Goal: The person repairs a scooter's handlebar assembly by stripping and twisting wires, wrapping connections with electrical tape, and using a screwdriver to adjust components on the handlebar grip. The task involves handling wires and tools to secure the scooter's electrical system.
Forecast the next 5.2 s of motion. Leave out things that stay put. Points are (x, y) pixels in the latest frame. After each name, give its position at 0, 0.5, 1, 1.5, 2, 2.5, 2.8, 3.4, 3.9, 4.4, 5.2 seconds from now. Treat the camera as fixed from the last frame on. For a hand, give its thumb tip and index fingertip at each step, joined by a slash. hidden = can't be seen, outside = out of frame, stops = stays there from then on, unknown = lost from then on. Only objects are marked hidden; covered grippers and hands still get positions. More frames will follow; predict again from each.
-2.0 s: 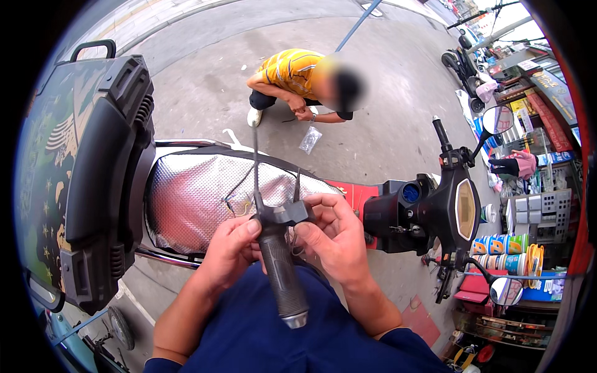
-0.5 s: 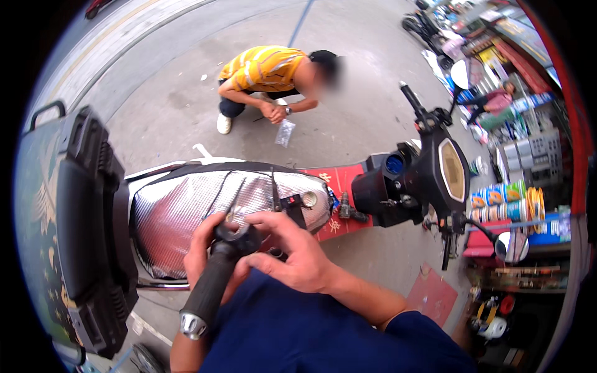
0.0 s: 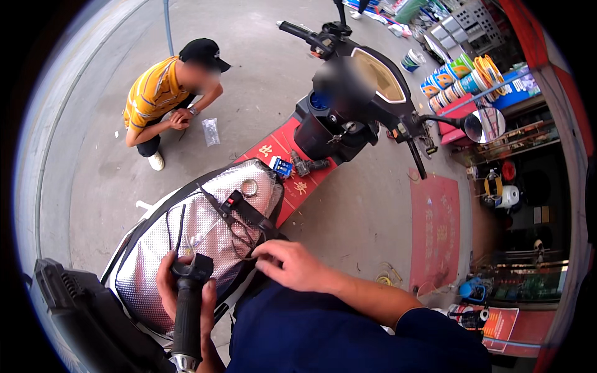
black throttle grip with silver end cap: (189, 308) (242, 249) (324, 225) (397, 222) (452, 183) (451, 147) (436, 130) (426, 153) (446, 139) (472, 148) (480, 147)
long screwdriver with black handle: hidden hidden hidden hidden hidden (415, 138) (415, 138) (408, 136) (443, 114) (483, 126) (496, 127)
left hand: (210, 280)/(168, 251) (254, 227)/(218, 201) (342, 218)/(322, 185) (400, 232)/(404, 208) (454, 192)/(454, 177) (455, 152)/(450, 143) (438, 136)/(431, 127) (430, 154)/(423, 151) (443, 137)/(436, 133) (466, 141)/(464, 137) (473, 141)/(479, 141)
right hand: (262, 263)/(259, 252) (318, 190)/(316, 187) (350, 224)/(350, 226) (360, 268)/(357, 271) (397, 259)/(394, 261) (418, 233)/(417, 235) (426, 190)/(426, 192) (395, 147)/(394, 147) (450, 111)/(447, 109) (496, 120)/(494, 114) (493, 129)/(498, 125)

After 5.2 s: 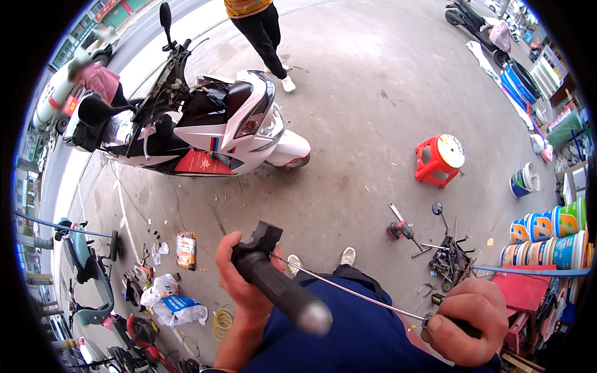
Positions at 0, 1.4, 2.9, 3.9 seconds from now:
long screwdriver with black handle: (382, 305) (372, 313) (378, 328) (380, 330)
left hand: (277, 249)/(234, 235) (289, 245)/(240, 224) (299, 267)/(250, 235) (295, 269)/(251, 240)
right hand: (424, 322)/(431, 321) (432, 342)/(426, 359) (409, 363)/(405, 372) (414, 358)/outside

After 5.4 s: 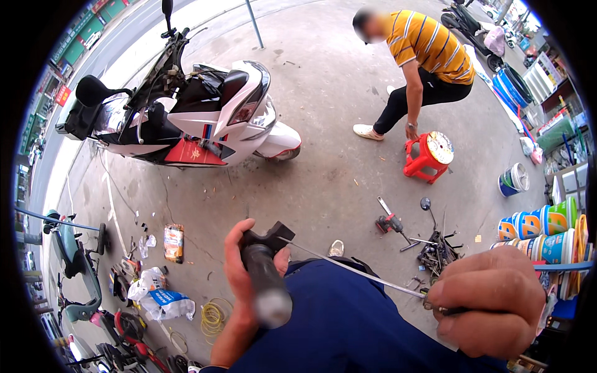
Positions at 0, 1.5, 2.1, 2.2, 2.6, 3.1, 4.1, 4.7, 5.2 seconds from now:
black throttle grip with silver end cap: (264, 273) (277, 263) (288, 265) (282, 261) (282, 263) (276, 270) (261, 261) (267, 275) (279, 284)
long screwdriver with black handle: (387, 283) (390, 268) (391, 271) (385, 265) (392, 259) (390, 261) (414, 230) (425, 252) (407, 288)
left hand: (287, 249)/(252, 222) (291, 246)/(259, 219) (292, 241)/(259, 217) (290, 240)/(256, 216) (290, 241)/(256, 217) (288, 247)/(254, 222) (296, 261)/(266, 222) (296, 263)/(266, 228) (287, 261)/(254, 234)
right hand: (435, 335)/(453, 331) (420, 308)/(451, 283) (409, 335)/(461, 293) (409, 323)/(459, 289) (416, 321)/(462, 280) (437, 318)/(462, 273) (492, 211)/(513, 186) (467, 264)/(503, 231) (432, 325)/(490, 302)

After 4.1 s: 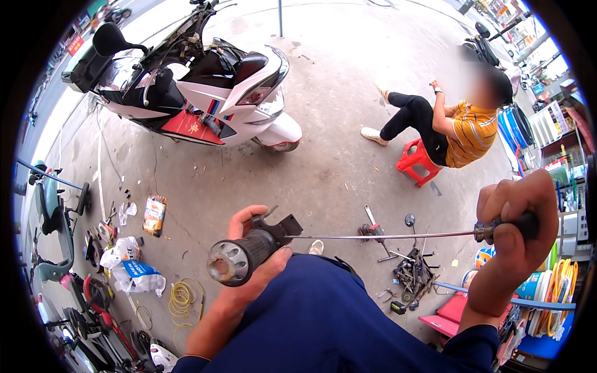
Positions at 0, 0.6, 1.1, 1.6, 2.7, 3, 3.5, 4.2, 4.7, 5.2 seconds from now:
black throttle grip with silver end cap: (252, 250) (257, 265) (268, 276) (251, 236) (256, 260) (257, 262) (256, 260) (259, 262) (260, 267) (266, 262)
long screwdriver with black handle: (420, 236) (432, 255) (415, 287) (332, 235) (316, 270) (320, 266) (342, 257) (342, 261) (344, 262) (344, 253)
left hand: (288, 254)/(262, 210) (288, 256)/(263, 216) (278, 253)/(250, 220) (243, 231)/(222, 206) (225, 229)/(223, 222) (231, 228)/(227, 224) (238, 228)/(237, 224) (240, 224)/(239, 225) (241, 224)/(242, 225) (244, 222)/(242, 222)
right hand: (492, 227)/(510, 209) (467, 270)/(500, 245) (434, 322)/(487, 303) (357, 262)/(351, 240) (352, 296)/(337, 276) (360, 293)/(338, 273) (372, 284)/(348, 251) (379, 279)/(391, 270) (392, 282)/(402, 279) (385, 271)/(374, 257)

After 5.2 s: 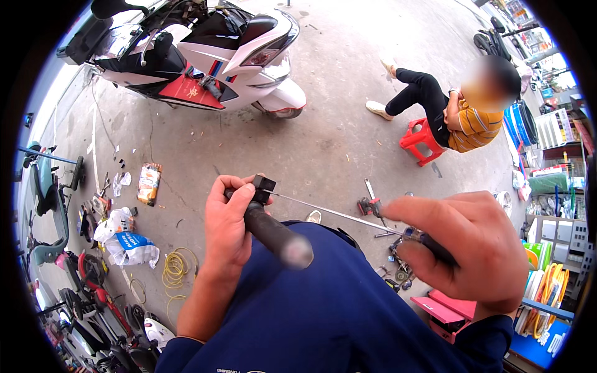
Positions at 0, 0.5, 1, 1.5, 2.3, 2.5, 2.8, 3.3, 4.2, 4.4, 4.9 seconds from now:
black throttle grip with silver end cap: (271, 230) (273, 229) (271, 223) (277, 236) (272, 237) (270, 233) (268, 234) (271, 231) (275, 219) (275, 217) (265, 219)
long screwdriver with black handle: (370, 224) (364, 220) (347, 232) (359, 235) (365, 247) (365, 239) (370, 239) (376, 228) (344, 193) (348, 190) (358, 184)
left hand: (249, 185)/(246, 185) (252, 185)/(247, 186) (248, 180)/(243, 182) (257, 190)/(249, 194) (257, 192)/(252, 199) (256, 191)/(250, 199) (252, 190)/(250, 197) (255, 188)/(251, 197) (255, 187)/(251, 192) (254, 187)/(250, 191) (241, 185)/(245, 188)
right hand: (414, 247)/(407, 231) (408, 243)/(397, 223) (388, 270)/(384, 242) (406, 266)/(392, 240) (380, 285)/(416, 267) (376, 296)/(424, 268) (379, 281)/(420, 263) (408, 248)/(425, 225) (402, 201)/(404, 175) (401, 204)/(405, 172) (402, 206)/(411, 165)

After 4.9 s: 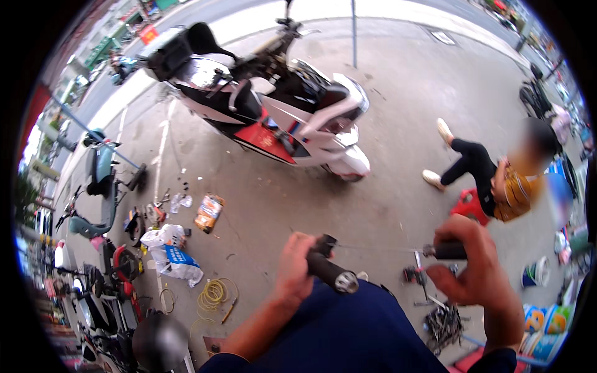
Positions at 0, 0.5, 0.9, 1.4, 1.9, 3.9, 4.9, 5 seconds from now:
black throttle grip with silver end cap: (326, 269) (325, 268) (330, 246) (324, 256) (237, 260) (134, 144) (174, 89) (175, 81)
long screwdriver with black handle: (406, 250) (442, 250) (373, 266) (409, 227) (318, 253) (154, 142) (221, 93) (249, 119)
left hand: (312, 238)/(314, 241) (309, 236)/(309, 233) (327, 248)/(316, 226) (306, 238)/(293, 213) (230, 233)/(239, 226) (129, 137)/(135, 134) (180, 78)/(188, 79) (185, 70)/(194, 71)
right hand: (435, 268)/(442, 238) (456, 256)/(469, 238) (391, 276)/(386, 271) (429, 255)/(424, 251) (359, 257)/(355, 253) (159, 145)/(157, 138) (218, 95)/(223, 95) (241, 127)/(244, 130)

